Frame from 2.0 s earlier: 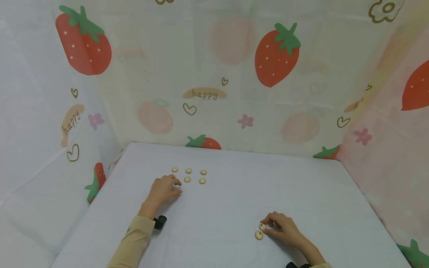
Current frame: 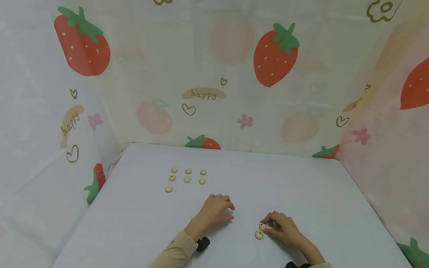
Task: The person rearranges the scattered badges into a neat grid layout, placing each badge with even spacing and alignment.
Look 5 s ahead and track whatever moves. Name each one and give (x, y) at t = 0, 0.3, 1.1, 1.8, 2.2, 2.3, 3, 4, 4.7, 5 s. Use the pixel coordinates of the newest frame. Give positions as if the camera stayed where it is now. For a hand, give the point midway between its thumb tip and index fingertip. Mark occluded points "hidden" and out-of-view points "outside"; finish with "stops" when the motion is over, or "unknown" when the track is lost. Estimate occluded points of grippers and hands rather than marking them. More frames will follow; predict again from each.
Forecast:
round cream badge: (259, 235) (259, 235) (259, 235) (259, 234) (258, 233) (257, 232) (237, 218) (207, 204) (193, 196) (186, 191)
left hand: (230, 208) (239, 215) (255, 227) (256, 227) (254, 226) (253, 225) (234, 211) (206, 199) (192, 191) (187, 186)

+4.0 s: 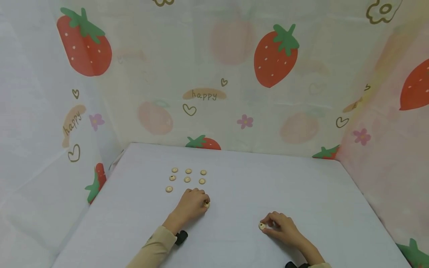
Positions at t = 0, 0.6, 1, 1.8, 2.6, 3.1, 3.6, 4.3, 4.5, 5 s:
round cream badge: (207, 204) (193, 196) (186, 192) stops
round cream badge: (262, 226) (262, 226) (262, 226) (262, 226) (261, 222) (250, 215) (240, 208) (223, 199) (218, 198) (209, 195)
left hand: (206, 200) (192, 191) (187, 186) stops
right hand: (257, 220) (257, 220) (257, 220) (257, 220) (255, 216) (245, 210) (236, 203) (219, 195) (215, 194) (206, 190)

